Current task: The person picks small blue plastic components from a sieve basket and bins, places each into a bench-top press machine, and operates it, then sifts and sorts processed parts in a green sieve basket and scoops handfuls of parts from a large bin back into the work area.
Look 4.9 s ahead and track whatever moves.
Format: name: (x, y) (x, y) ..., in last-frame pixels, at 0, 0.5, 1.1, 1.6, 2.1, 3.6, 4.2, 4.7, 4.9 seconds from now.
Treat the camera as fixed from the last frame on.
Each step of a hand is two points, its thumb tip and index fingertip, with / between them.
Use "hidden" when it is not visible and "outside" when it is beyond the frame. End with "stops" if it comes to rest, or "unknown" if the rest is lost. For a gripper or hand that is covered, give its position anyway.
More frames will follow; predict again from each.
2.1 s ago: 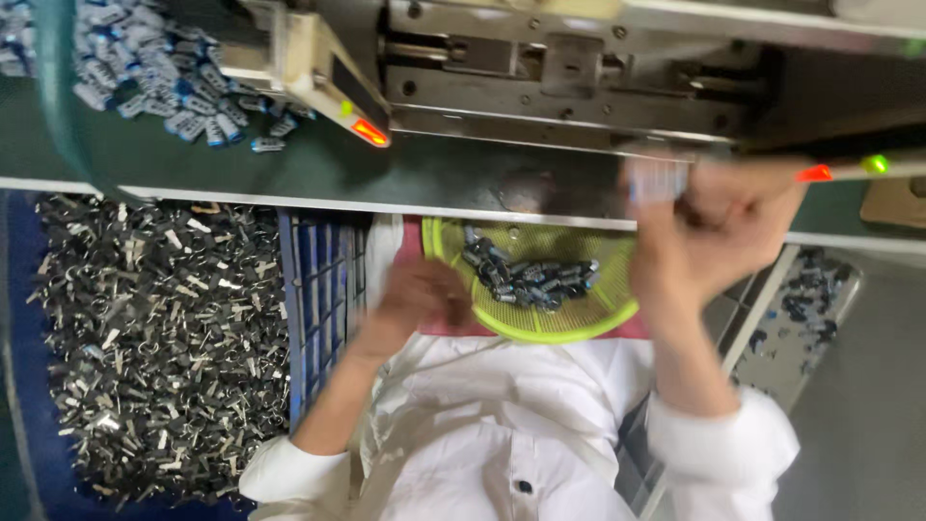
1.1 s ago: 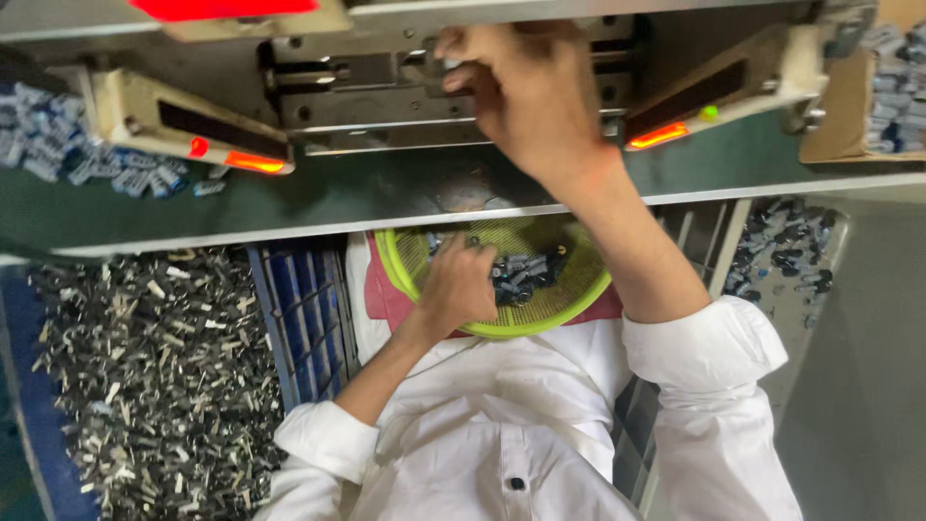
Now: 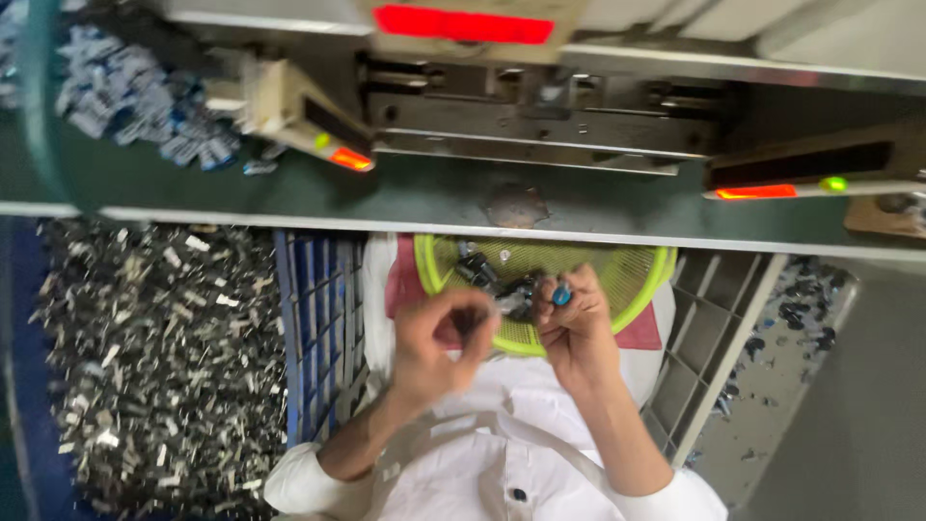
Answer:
small blue plastic component: (561, 295) (564, 81) (537, 85) (537, 85) hidden hidden hidden hidden hidden
small blue plastic component: hidden hidden hidden (520, 302) (530, 308) (547, 94) hidden hidden hidden
small blue plastic component: hidden hidden hidden hidden hidden (510, 305) (563, 247) (545, 85) (543, 87)
left hand: (493, 323)/(489, 308) (470, 309)/(464, 302) (475, 277)/(478, 275) (509, 308)/(509, 292) (496, 344)/(509, 335) (494, 311)/(488, 299) (408, 309)/(416, 298) (525, 319)/(526, 309) (526, 314)/(535, 306)
right hand: (564, 288)/(574, 278) (584, 72)/(579, 60) (541, 269)/(537, 265) (527, 303)/(530, 288) (529, 315)/(544, 301) (529, 312)/(532, 298) (555, 243)/(592, 239) (574, 84)/(558, 79) (593, 208)/(571, 193)

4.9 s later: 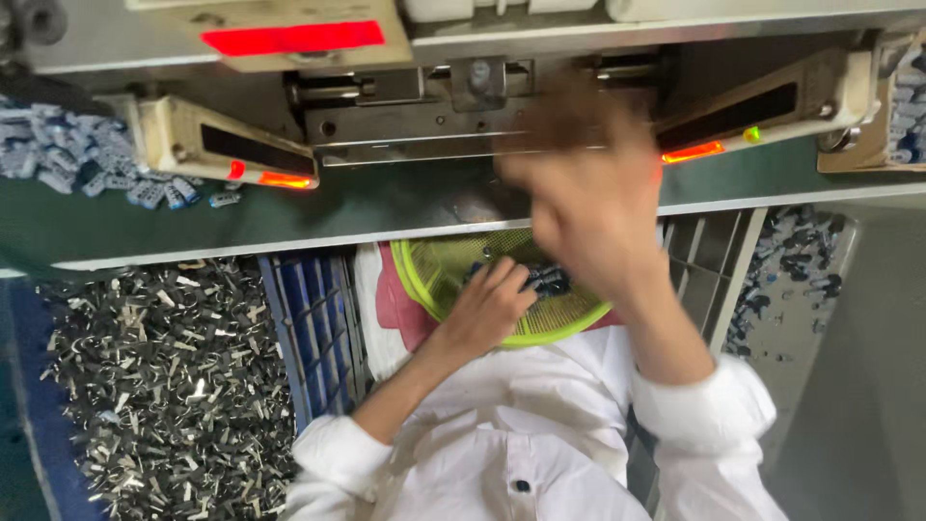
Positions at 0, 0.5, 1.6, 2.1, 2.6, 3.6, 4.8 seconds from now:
small blue plastic component: hidden (526, 300) (507, 88) (500, 74) (500, 74) hidden hidden
small blue plastic component: hidden hidden hidden hidden (514, 280) (481, 71) hidden
left hand: (519, 304)/(526, 295) (499, 313)/(512, 280) (472, 308)/(474, 297) (450, 303)/(453, 324) (484, 295)/(480, 285) (513, 307)/(508, 296) (528, 295)/(517, 283)
right hand: (555, 190)/(527, 179) (543, 301)/(551, 295) (538, 129)/(540, 107) (505, 249)/(503, 231) (518, 284)/(530, 271) (526, 84)/(501, 77) (545, 288)/(572, 277)

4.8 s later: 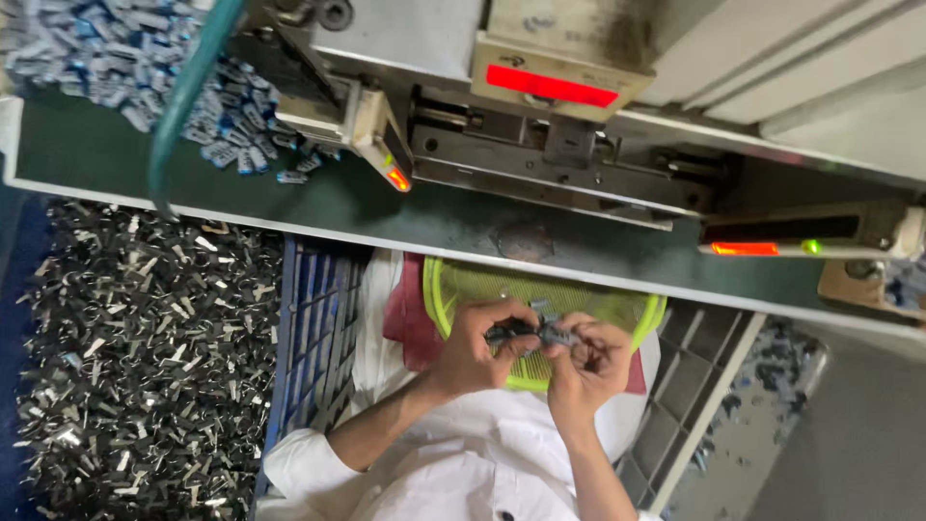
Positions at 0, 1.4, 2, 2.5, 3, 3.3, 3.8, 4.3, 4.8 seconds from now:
small blue plastic component: (554, 336) (584, 143) (584, 143) hidden hidden hidden hidden hidden hidden
small blue plastic component: hidden (508, 318) (522, 335) (596, 186) (560, 136) (560, 136) (560, 136) hidden hidden
small blue plastic component: hidden hidden hidden hidden hidden hidden (570, 351) (552, 329) (586, 137)
left hand: (539, 339)/(531, 326) (476, 312)/(478, 295) (501, 341)/(498, 328) (483, 355)/(493, 344) (575, 347)/(566, 318) (556, 371)/(567, 352) (558, 360)/(557, 341) (528, 352)/(525, 339) (488, 325)/(494, 326)
right hand: (552, 338)/(579, 334) (507, 324)/(520, 298) (527, 333)/(550, 327) (605, 193)/(626, 182) (599, 226)/(588, 191) (620, 364)/(613, 316) (580, 355)/(589, 348) (555, 320)/(579, 321) (615, 144)/(606, 138)

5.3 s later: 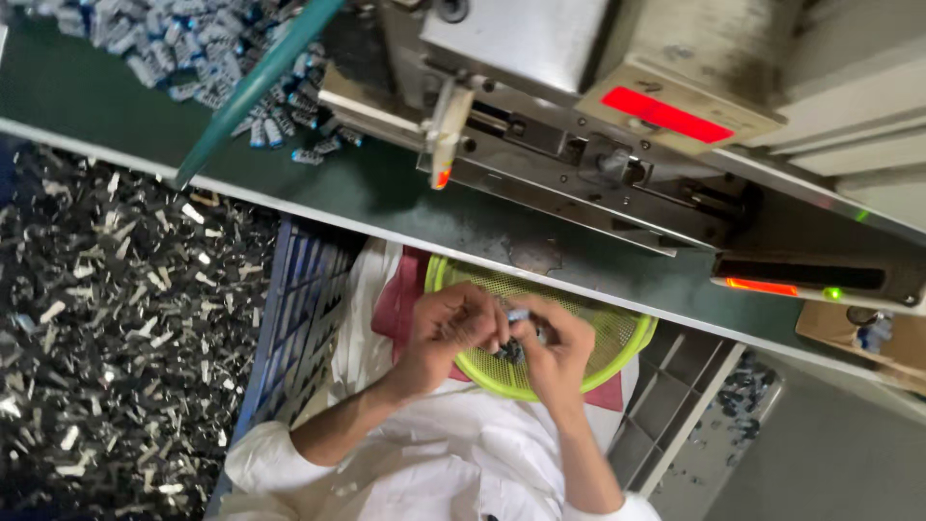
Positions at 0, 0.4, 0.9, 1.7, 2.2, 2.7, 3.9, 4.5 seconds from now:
small blue plastic component: (518, 316) (529, 337) (616, 215) (554, 154) (554, 154) hidden hidden hidden
small blue plastic component: hidden hidden hidden hidden (531, 363) (569, 321) (593, 161) (593, 161)
small blue plastic component: hidden hidden hidden hidden hidden hidden (495, 346) (527, 329)
left hand: (489, 327)/(489, 319) (509, 346)/(504, 337) (486, 361)/(490, 343) (501, 366)/(508, 354) (522, 372)/(521, 356) (471, 329)/(471, 324) (500, 346)/(495, 327) (365, 374)/(380, 345)
right hand: (517, 320)/(525, 298) (530, 336)/(552, 332) (615, 223)/(647, 222) (544, 353)/(558, 337) (542, 370)/(563, 369) (567, 312)/(588, 312) (513, 346)/(517, 333) (546, 314)/(562, 315)

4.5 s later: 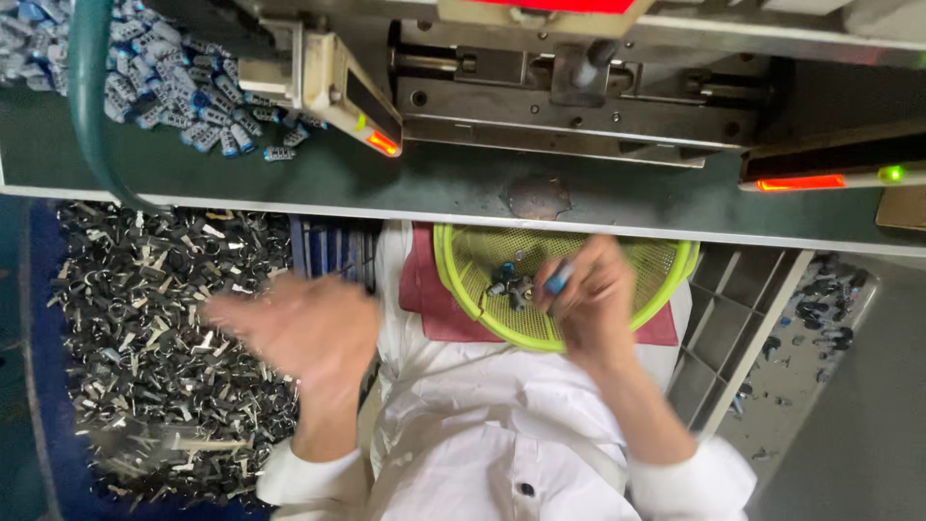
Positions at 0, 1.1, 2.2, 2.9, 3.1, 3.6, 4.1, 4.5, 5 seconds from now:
small blue plastic component: (558, 278) (557, 74) hidden hidden hidden hidden hidden hidden hidden
small blue plastic component: hidden (520, 291) (548, 293) (567, 66) (560, 73) (560, 73) hidden hidden hidden
small blue plastic component: hidden hidden hidden hidden hidden (562, 306) (563, 304) (626, 202) (581, 71)
left hand: (375, 360)/(382, 330) (521, 308)/(520, 289) (463, 369)/(473, 346) (544, 301)/(549, 290) (548, 292)/(553, 275) (546, 311)/(537, 290) (539, 320)/(536, 305) (488, 298)/(491, 287) (474, 310)/(475, 303)
right hand: (566, 262)/(585, 259) (541, 305)/(553, 281) (555, 287)/(564, 288) (596, 83)/(580, 60) (589, 184)/(599, 158) (544, 308)/(560, 289) (561, 301)/(591, 287) (609, 196)/(645, 184) (612, 67)/(602, 61)

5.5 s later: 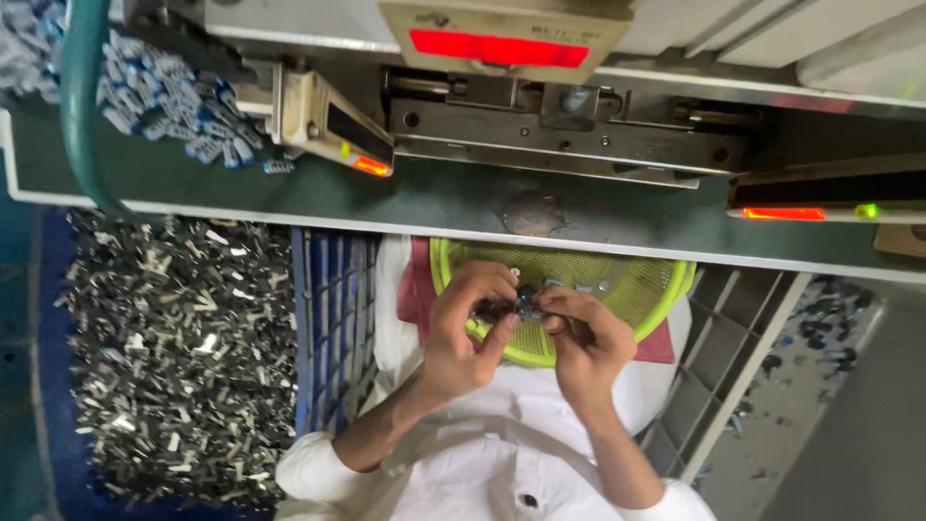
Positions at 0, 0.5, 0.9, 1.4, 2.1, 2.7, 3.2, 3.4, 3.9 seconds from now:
small blue plastic component: (527, 304) (561, 305) (587, 78) (565, 95) (565, 95) hidden hidden hidden hidden
left hand: (513, 320)/(506, 302) (485, 363)/(496, 347) (520, 333)/(518, 312) (515, 319)/(512, 311) (513, 315)/(524, 306) (425, 320)/(427, 317) (438, 357)/(450, 332) (506, 308)/(511, 294) (496, 305)/(501, 292)
right hand: (550, 308)/(549, 295) (560, 304)/(578, 300) (628, 114)/(614, 98) (604, 198)/(595, 201) (575, 325)/(575, 315) (514, 323)/(517, 310) (585, 301)/(582, 268) (566, 322)/(566, 281) (538, 330)/(529, 301)

